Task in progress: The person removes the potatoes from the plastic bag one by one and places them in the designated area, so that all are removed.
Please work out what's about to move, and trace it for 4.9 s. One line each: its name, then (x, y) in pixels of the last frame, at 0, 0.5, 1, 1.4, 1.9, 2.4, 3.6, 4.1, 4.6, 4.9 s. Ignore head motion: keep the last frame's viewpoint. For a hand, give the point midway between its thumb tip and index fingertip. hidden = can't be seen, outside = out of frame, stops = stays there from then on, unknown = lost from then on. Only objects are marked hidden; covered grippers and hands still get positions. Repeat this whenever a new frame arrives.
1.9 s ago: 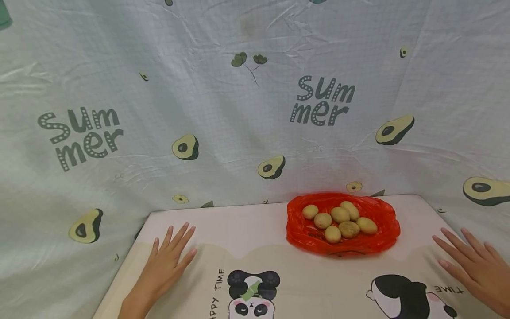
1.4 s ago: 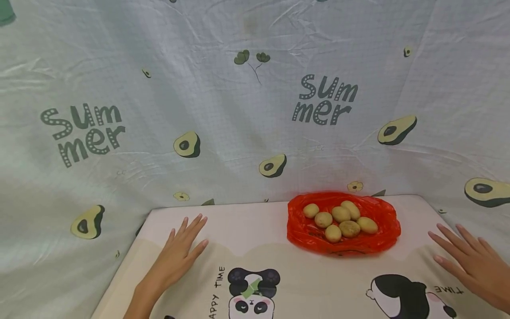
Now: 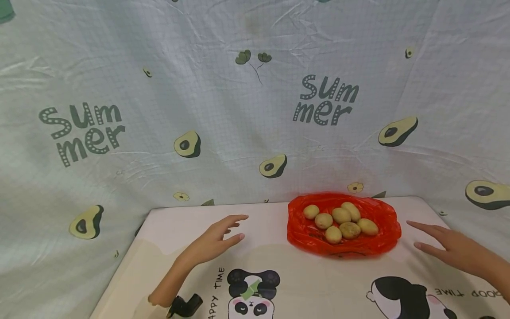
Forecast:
left hand: (243, 226) (260, 229) (274, 229) (293, 219) (320, 221) (328, 214) (333, 236) (336, 241) (334, 238) (336, 233)
right hand: (407, 236) (401, 234) (399, 225) (391, 213) (382, 216) (380, 216) (377, 223) stops

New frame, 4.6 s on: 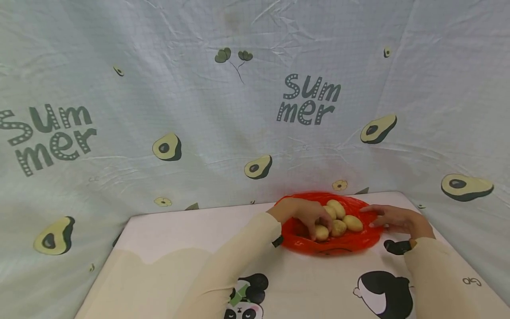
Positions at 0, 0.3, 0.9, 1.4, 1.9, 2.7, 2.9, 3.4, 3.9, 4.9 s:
small yellow potato: (320, 232) (322, 228) (314, 215) (303, 214) (294, 218) (267, 217) (257, 219) (232, 220) (218, 219) (200, 216)
left hand: (320, 237) (322, 232) (317, 218) (306, 219) (299, 221) (270, 221) (260, 223) (236, 223) (223, 221) (205, 217)

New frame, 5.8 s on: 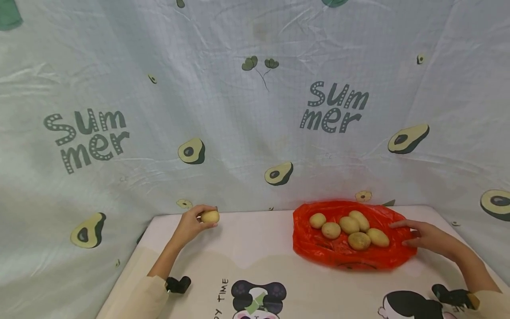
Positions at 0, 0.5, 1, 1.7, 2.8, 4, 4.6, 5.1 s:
left hand: (213, 217) (210, 218) (210, 218) (215, 220) (229, 214) (316, 218) (327, 220) (332, 220)

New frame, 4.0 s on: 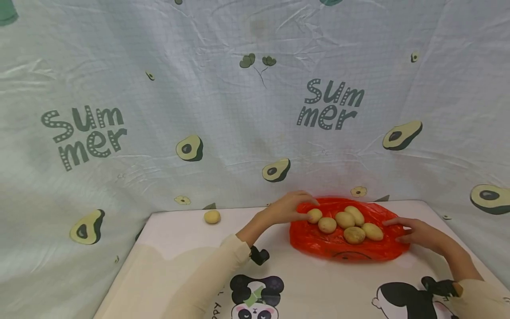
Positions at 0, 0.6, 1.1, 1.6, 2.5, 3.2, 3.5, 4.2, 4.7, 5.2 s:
small yellow potato: (314, 215) (314, 215) (314, 215) (314, 216) (315, 215) (315, 212) (313, 212) (310, 210) (305, 211) (300, 210)
left hand: (312, 213) (323, 215) (328, 216) (323, 217) (314, 219) (315, 216) (313, 214) (312, 216) (304, 215) (300, 214)

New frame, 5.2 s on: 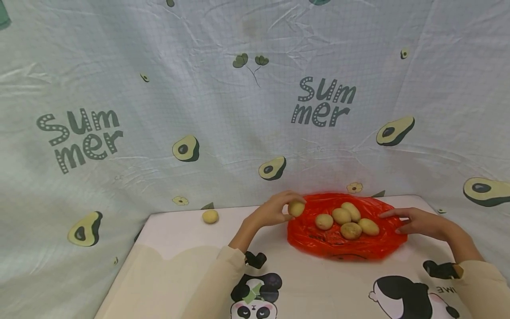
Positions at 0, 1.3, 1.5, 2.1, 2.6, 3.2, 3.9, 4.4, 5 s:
small yellow potato: (296, 207) (280, 204) (277, 204) (263, 202) (260, 208) (249, 209) (239, 206) (232, 204) (233, 208)
left hand: (296, 211) (281, 204) (278, 204) (264, 202) (262, 207) (251, 210) (240, 206) (234, 204) (234, 209)

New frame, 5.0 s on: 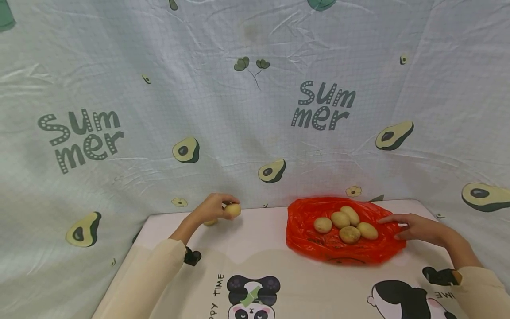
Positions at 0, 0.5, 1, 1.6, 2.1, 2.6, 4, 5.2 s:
left hand: (233, 211) (232, 212) (231, 215) (229, 218) (228, 218) (226, 218) (296, 209) (325, 226)

